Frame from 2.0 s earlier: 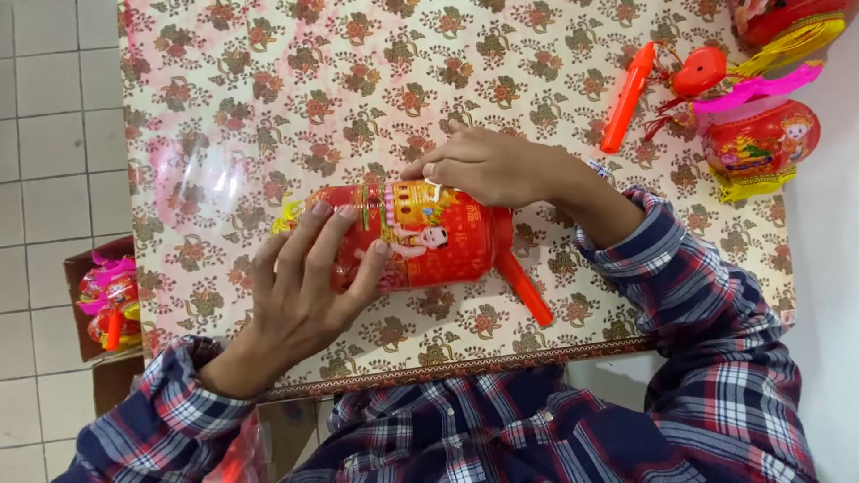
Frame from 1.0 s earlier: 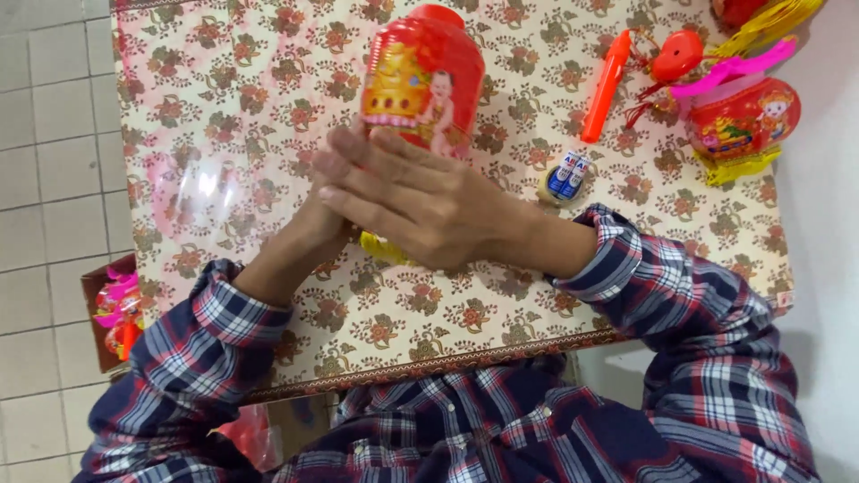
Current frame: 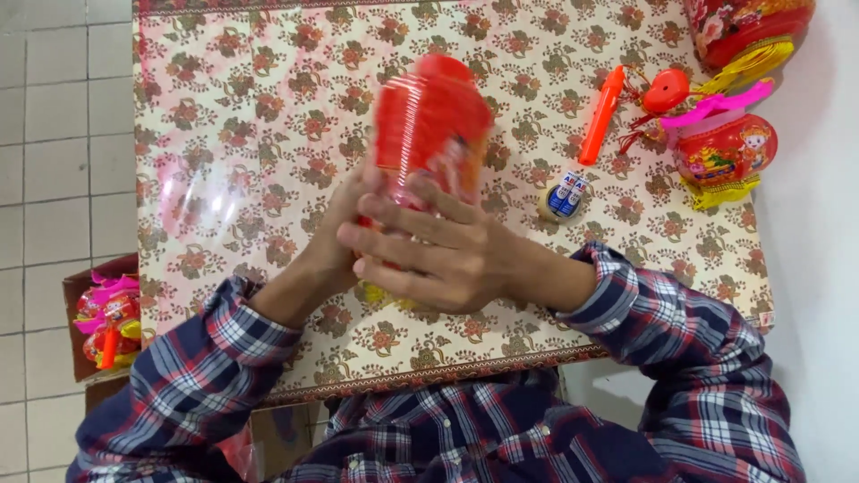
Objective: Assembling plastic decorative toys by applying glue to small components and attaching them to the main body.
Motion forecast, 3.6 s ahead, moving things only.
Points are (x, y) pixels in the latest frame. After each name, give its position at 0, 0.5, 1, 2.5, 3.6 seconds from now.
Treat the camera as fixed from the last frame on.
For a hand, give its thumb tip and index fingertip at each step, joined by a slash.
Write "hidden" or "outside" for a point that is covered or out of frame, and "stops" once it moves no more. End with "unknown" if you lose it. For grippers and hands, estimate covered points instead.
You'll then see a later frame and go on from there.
large red plastic lantern: (423, 161) (434, 171) (385, 160) (164, 250) (273, 204)
left hand: (381, 172)/(435, 168) (375, 176)/(423, 152) (307, 134)/(412, 132) unknown
right hand: (372, 284)/(354, 268) (393, 303)/(413, 298) (415, 268)/(407, 282) (241, 224)/(228, 200) (296, 215)/(293, 192)

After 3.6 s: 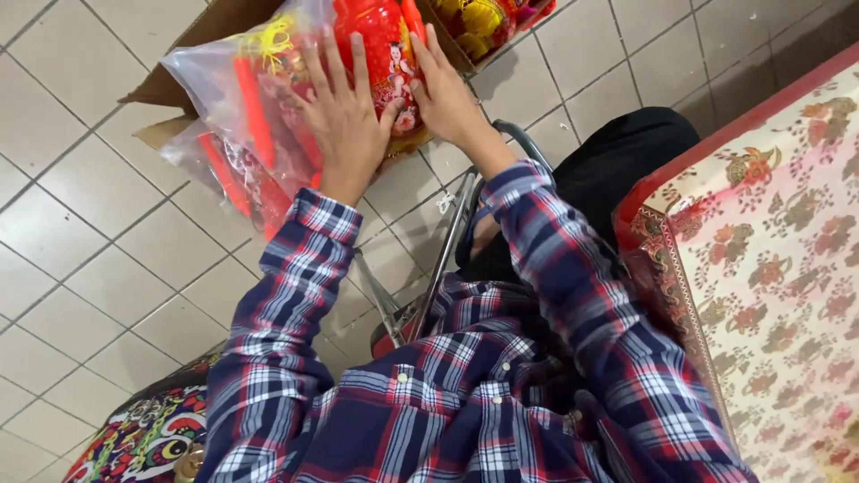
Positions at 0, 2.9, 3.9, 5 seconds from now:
orange lantern handle tube: hidden hidden outside (595, 412)
small orange handle cap: hidden hidden (602, 451) (665, 452)

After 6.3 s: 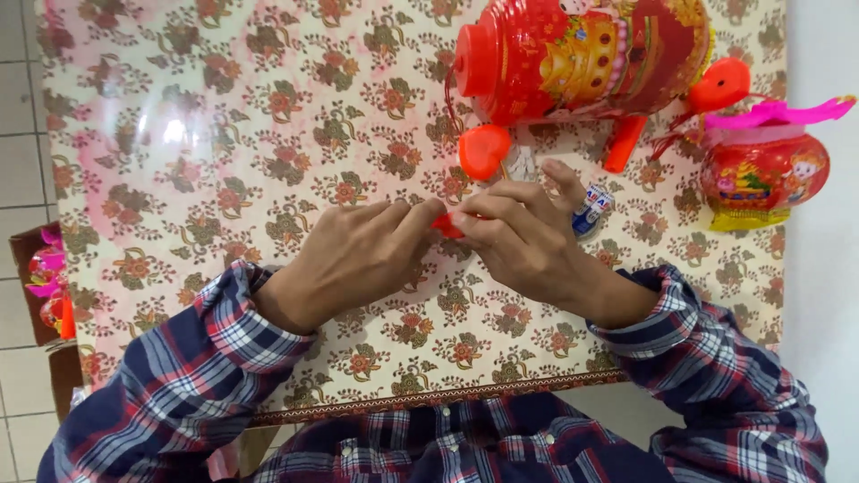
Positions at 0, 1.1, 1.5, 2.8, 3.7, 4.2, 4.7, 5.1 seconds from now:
orange lantern handle tube: (416, 228) (412, 233) (419, 237) (334, 189) (388, 204) (422, 230) (433, 236) (446, 256)
small orange handle cap: (454, 227) (445, 230) (452, 233) (415, 223) (421, 233) hidden hidden hidden
pair of blue and white batteries: (592, 209) (592, 209) (592, 209) (592, 209) (579, 190) (484, 240) (507, 264) (482, 266)
left hand: (439, 233)/(437, 211) (444, 246)/(440, 214) (443, 251)/(444, 226) (308, 148)/(357, 150) (397, 202)/(406, 202) (453, 244)/(437, 209) (452, 247)/(448, 215) (461, 277)/(463, 239)
right hand: (449, 229)/(457, 217) (458, 231)/(454, 230) (451, 238)/(447, 224) (430, 249)/(425, 252) (577, 193)/(589, 172) (484, 254)/(495, 218) (497, 287)/(563, 274) (470, 296)/(492, 275)

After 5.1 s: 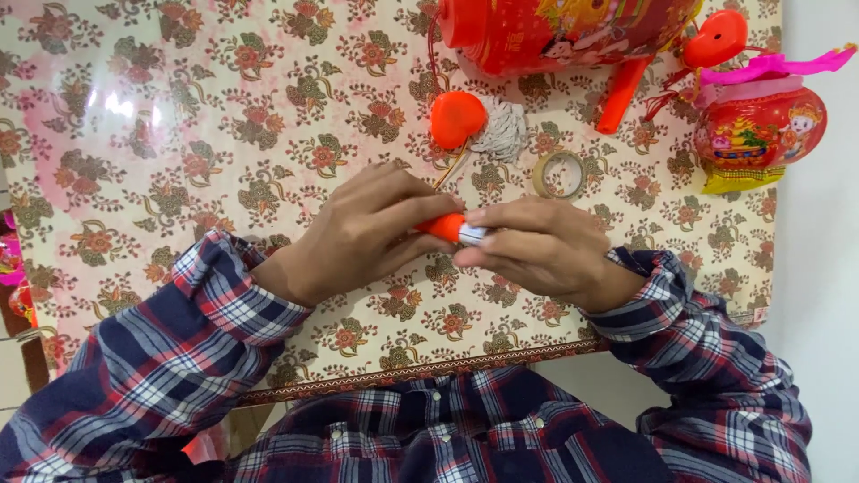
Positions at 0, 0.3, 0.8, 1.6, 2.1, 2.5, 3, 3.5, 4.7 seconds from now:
orange lantern handle tube: (432, 224) (377, 184) (379, 209) (393, 213) (394, 223) (392, 209) stops
small orange handle cap: hidden (405, 210) (421, 205) (429, 208) (430, 214) (438, 208) (438, 205) (442, 212) (449, 206)
left hand: (449, 246)/(451, 205) (380, 186)/(393, 165) (402, 227)/(397, 190) (408, 232)/(405, 187) (401, 216)/(396, 243) (409, 222)/(398, 184) (407, 220)/(400, 197) (417, 250)/(409, 197) (412, 224)/(398, 198)
right hand: (459, 265)/(481, 241) (429, 213)/(426, 182) (422, 213)/(428, 190) (427, 208)/(432, 190) (432, 208)/(435, 203) (432, 216)/(444, 199) (438, 208)/(442, 197) (441, 225)/(444, 196) (443, 220)/(454, 197)

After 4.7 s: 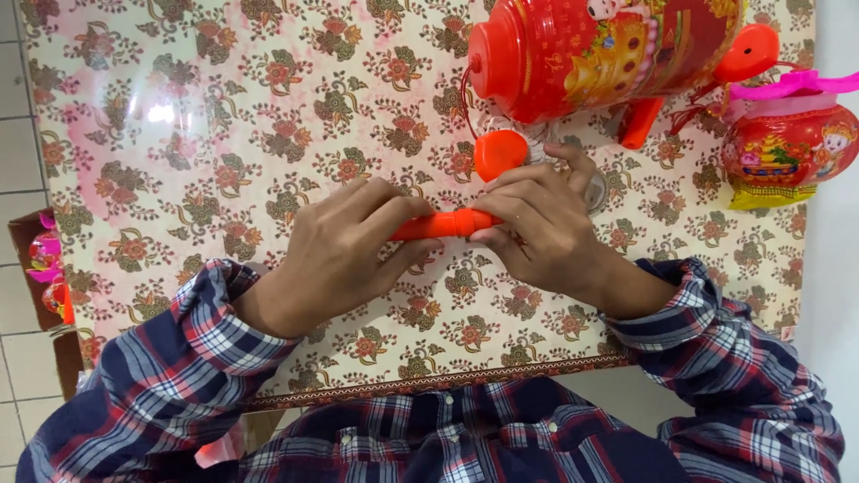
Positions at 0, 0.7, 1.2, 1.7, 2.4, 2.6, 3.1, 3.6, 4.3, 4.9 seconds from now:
large red plastic lantern: (608, 51) (608, 51) (608, 51) (608, 51) (608, 51) (608, 51) (608, 49) (547, 79) (448, 131) (451, 130)
orange lantern handle tube: (419, 227) (418, 224) (418, 225) (417, 229) (426, 238) (429, 242) (382, 183) (316, 169) (328, 135) (333, 150)
small orange handle cap: (474, 221) (472, 217) (469, 218) (470, 219) (468, 231) (469, 233) (425, 183) (300, 86) (330, 77) (336, 103)
left hand: (435, 236)/(422, 211) (439, 253)/(409, 216) (442, 246)/(422, 203) (430, 255)/(414, 216) (447, 246)/(443, 212) (447, 256)/(438, 232) (410, 188)/(393, 161) (280, 153)/(326, 89) (333, 150)/(354, 95) (306, 146)/(363, 197)
right hand: (467, 235)/(478, 211) (471, 224)/(475, 201) (468, 229)/(471, 199) (467, 231)/(469, 199) (465, 249)/(462, 207) (457, 252)/(459, 212) (525, 182)/outside (603, 111)/(606, 72) (513, 194)/(465, 132) (524, 185)/(459, 128)

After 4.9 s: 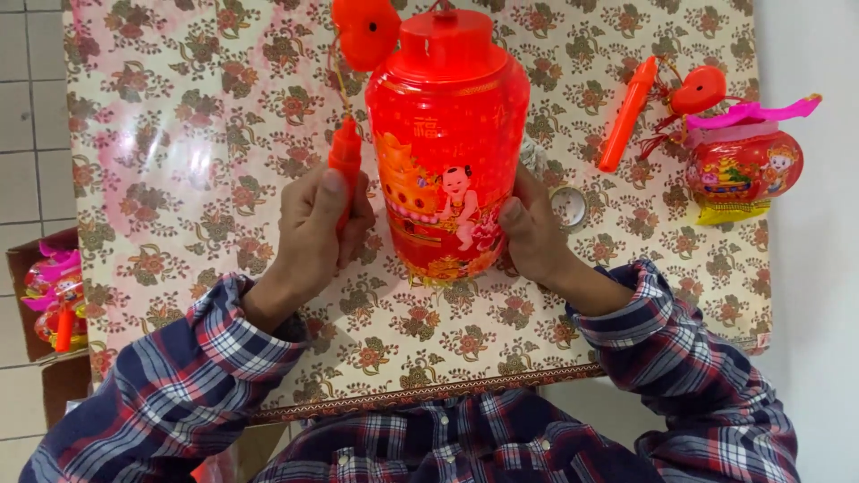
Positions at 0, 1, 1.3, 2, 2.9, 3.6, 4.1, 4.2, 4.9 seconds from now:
large red plastic lantern: (447, 154) (540, 70) stops
orange lantern handle tube: (344, 174) (371, 197) (400, 220) (415, 245) (412, 239) (410, 236) (409, 234) (407, 239) (410, 245)
small orange handle cap: (348, 134) (403, 185) (437, 212) (445, 242) (447, 233) (447, 232) (447, 232) (443, 237) (440, 244)
left hand: (322, 169)/(368, 216) (391, 210)/(370, 192) (408, 232)/(400, 215) (408, 254)/(423, 233) (420, 243)/(422, 228) (434, 261)/(419, 215) (416, 241)/(418, 226) (417, 241)/(414, 229) (421, 252)/(421, 236)
right hand: (509, 201)/(452, 156) (537, 119)/(607, 22) (529, 129)/(590, 23) (428, 265)/(439, 231) (433, 255)/(448, 223) (432, 250)/(450, 218) (434, 248)/(449, 219) (438, 247)/(446, 223) (442, 237)/(449, 238)

